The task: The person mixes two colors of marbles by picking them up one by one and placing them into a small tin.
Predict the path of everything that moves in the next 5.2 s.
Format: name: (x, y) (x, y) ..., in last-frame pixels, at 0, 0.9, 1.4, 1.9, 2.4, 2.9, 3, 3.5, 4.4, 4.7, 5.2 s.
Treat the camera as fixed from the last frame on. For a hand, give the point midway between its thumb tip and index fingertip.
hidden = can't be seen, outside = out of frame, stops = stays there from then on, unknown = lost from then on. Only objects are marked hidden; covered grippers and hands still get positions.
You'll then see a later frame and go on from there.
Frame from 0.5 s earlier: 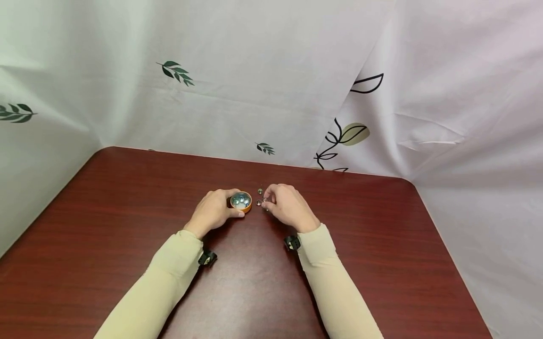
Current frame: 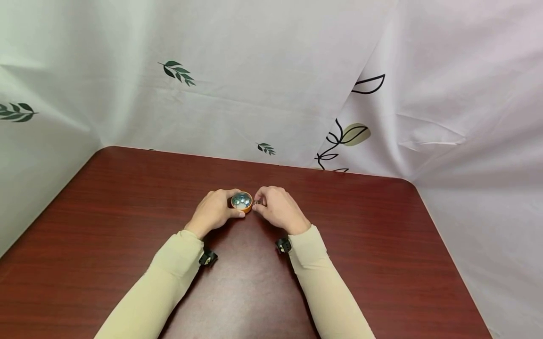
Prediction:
right hand: (250, 206) (241, 205) (240, 206) (240, 206) (243, 205) (249, 203) (252, 201) (260, 196) (271, 199) (268, 202) (266, 205)

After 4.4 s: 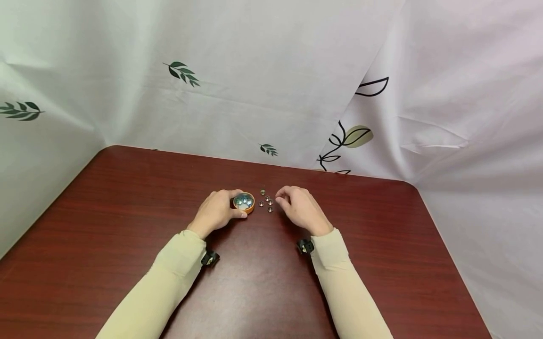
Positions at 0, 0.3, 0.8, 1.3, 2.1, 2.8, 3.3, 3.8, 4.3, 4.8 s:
small shiny silver marble: (271, 210) (271, 210) (271, 210) (271, 210) (271, 209) (272, 211) (276, 212) stops
right hand: (273, 199) (271, 203) (269, 206) (268, 207) (266, 209) (266, 213) (271, 215) (277, 217) stops

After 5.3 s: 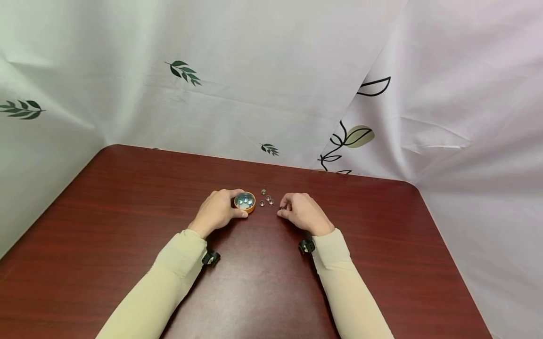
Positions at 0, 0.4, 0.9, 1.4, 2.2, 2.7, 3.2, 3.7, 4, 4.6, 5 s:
small shiny silver marble: (280, 209) (277, 207) (274, 206) (268, 204) (257, 203) (251, 202) (248, 202) (246, 202) (245, 202) hidden hidden
right hand: (276, 213) (273, 212) (270, 210) (264, 208) (251, 206) (245, 206) (242, 206) (240, 206) (239, 206) (242, 205) (245, 203)

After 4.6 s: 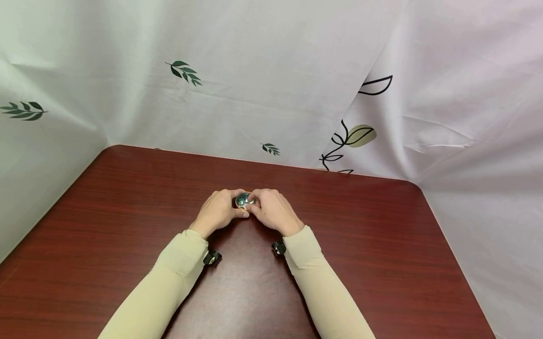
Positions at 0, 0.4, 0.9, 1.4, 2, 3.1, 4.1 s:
right hand: (243, 205) (246, 204) (251, 202) (258, 200) (265, 201) stops

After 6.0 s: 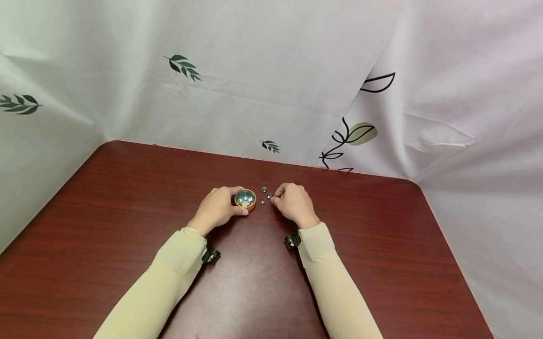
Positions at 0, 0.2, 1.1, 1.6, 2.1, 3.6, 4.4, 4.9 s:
small shiny silver marble: (273, 197) (272, 195) (269, 192) (265, 192) (262, 192) (253, 198) (248, 200) (247, 201)
right hand: (270, 200) (270, 199) (267, 194) (263, 194) (259, 194) (248, 201) (242, 203) (241, 204)

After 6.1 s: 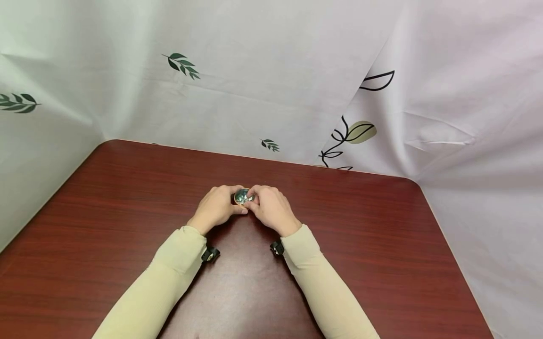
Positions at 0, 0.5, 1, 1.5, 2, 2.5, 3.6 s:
right hand: (242, 202) (246, 199) (253, 198) (261, 197) stops

